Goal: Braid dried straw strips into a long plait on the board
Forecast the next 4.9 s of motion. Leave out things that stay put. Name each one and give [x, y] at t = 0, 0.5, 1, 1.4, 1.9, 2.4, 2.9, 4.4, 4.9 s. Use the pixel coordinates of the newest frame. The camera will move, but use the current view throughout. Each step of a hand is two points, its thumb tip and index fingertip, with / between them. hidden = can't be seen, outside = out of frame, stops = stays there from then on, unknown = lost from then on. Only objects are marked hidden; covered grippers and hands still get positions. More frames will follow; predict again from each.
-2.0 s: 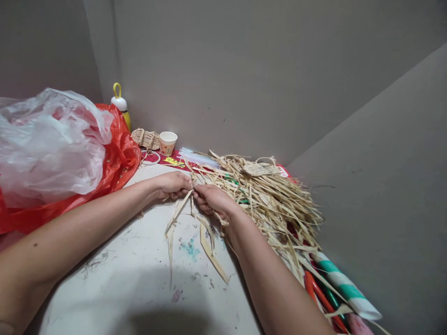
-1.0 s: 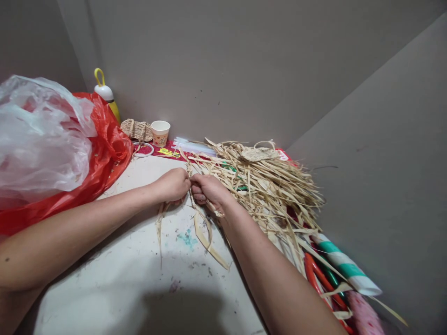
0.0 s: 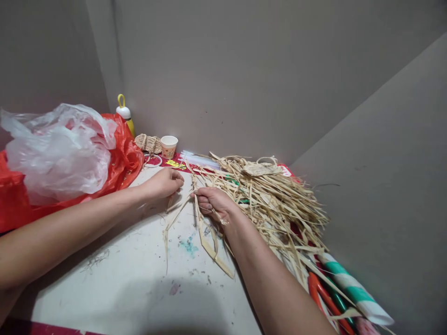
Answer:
left hand: [187, 189]/[187, 191] [194, 194]/[192, 199] [197, 197]/[191, 199] [196, 196]/[192, 199] [195, 196]/[188, 194] [195, 192]/[185, 189] [197, 192]/[189, 193] [195, 202]/[197, 209] [194, 203]/[196, 209]
right hand: [195, 194]/[195, 195] [193, 196]/[197, 199] [195, 199]/[202, 202] [199, 200]/[204, 206] [190, 205]/[192, 213] [183, 211]/[195, 227] [195, 189]/[198, 196] [195, 195]/[204, 200] [195, 197]/[203, 200]

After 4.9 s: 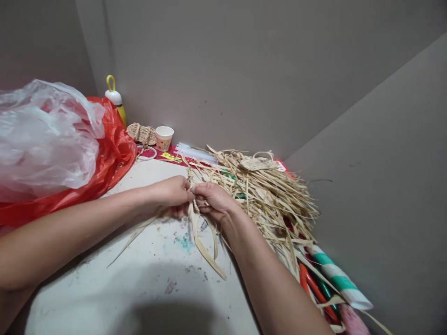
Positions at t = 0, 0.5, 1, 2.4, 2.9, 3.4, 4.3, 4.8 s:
left hand: [191, 198]/[193, 204] [192, 191]/[190, 198] [191, 193]/[186, 195] [190, 189]/[181, 187] [194, 191]/[187, 194] [188, 195]/[186, 201] [192, 198]/[190, 203] [188, 191]/[188, 199]
right hand: [191, 191]/[199, 195] [190, 192]/[194, 196] [191, 195]/[197, 201] [195, 186]/[204, 197] [191, 195]/[192, 198] [191, 194]/[192, 200] [192, 194]/[198, 198] [189, 197]/[195, 202]

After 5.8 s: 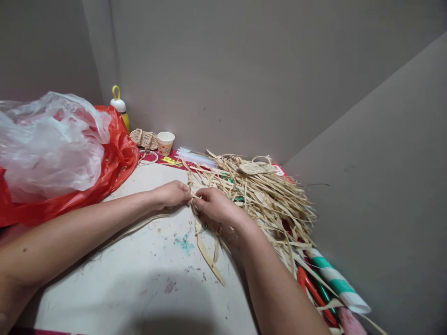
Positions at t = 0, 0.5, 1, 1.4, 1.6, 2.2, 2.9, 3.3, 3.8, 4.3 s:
left hand: [192, 197]/[190, 203] [192, 197]/[184, 198] [194, 197]/[188, 198] [196, 195]/[190, 201] [196, 199]/[192, 205] [193, 206]/[196, 210] [188, 192]/[190, 194] [193, 201]/[188, 204] [191, 197]/[184, 200] [189, 195]/[184, 199]
right hand: [197, 201]/[200, 207] [189, 207]/[188, 212] [204, 186]/[206, 199] [191, 194]/[198, 205] [192, 196]/[197, 205] [189, 198]/[200, 204] [191, 196]/[195, 201] [190, 198]/[196, 203] [188, 201]/[192, 205] [200, 205]/[204, 214]

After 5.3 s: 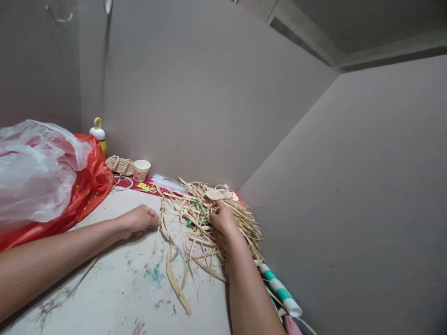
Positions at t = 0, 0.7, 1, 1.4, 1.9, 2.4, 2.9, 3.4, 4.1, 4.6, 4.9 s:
flat dried straw strip: hidden hidden hidden [240, 223] [176, 247] [177, 247] [184, 262] [150, 261] [152, 262] [152, 261] [153, 258]
right hand: [208, 213]/[209, 208] [237, 211]/[237, 206] unknown

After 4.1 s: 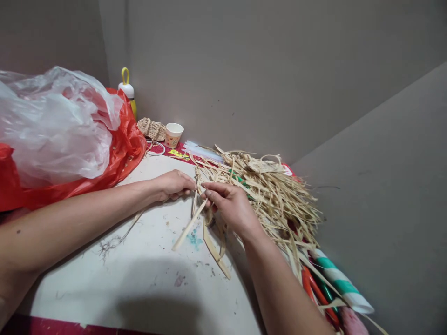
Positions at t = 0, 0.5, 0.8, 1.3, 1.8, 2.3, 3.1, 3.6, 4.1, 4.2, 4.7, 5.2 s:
flat dried straw strip: [189, 226] [188, 225] [189, 222] [198, 225] [198, 226] [200, 225] [203, 228] [202, 229] [201, 227] [201, 227] [200, 230] [204, 224]
right hand: [206, 190]/[203, 187] [202, 190]/[199, 192] [201, 187]/[199, 188] [199, 186]/[200, 187] [200, 185]/[200, 186] [201, 185]/[210, 185] [203, 197]/[203, 191] [199, 192]/[202, 195] [199, 193]/[206, 203] [200, 194]/[208, 205] [193, 201]/[191, 209] [211, 182]/[211, 200]

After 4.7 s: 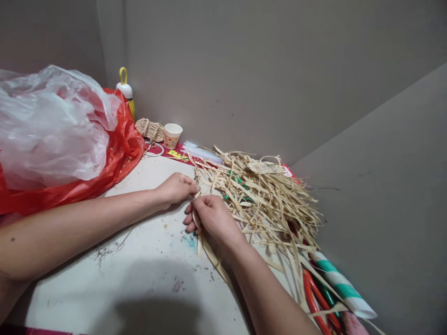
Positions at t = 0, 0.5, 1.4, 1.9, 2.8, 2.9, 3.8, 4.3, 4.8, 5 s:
flat dried straw strip: [199, 233] [203, 226] [201, 224] [200, 223] [194, 222] [195, 222] [197, 228] [212, 232] [197, 236] hidden
left hand: [200, 190]/[197, 196] [201, 186]/[195, 191] [201, 187]/[202, 194] [201, 187]/[200, 194] [198, 205]/[203, 205] [199, 207]/[203, 206] [196, 196]/[195, 203] [201, 197]/[195, 202] [201, 196]/[192, 197] [202, 197]/[193, 197]
right hand: [191, 203]/[189, 212] [209, 184]/[210, 202] [201, 190]/[199, 197] [200, 191]/[202, 198] [198, 194]/[205, 203] [198, 196]/[205, 202] [197, 201]/[206, 208] [202, 205]/[208, 212] [194, 207]/[196, 219] [192, 214]/[194, 227]

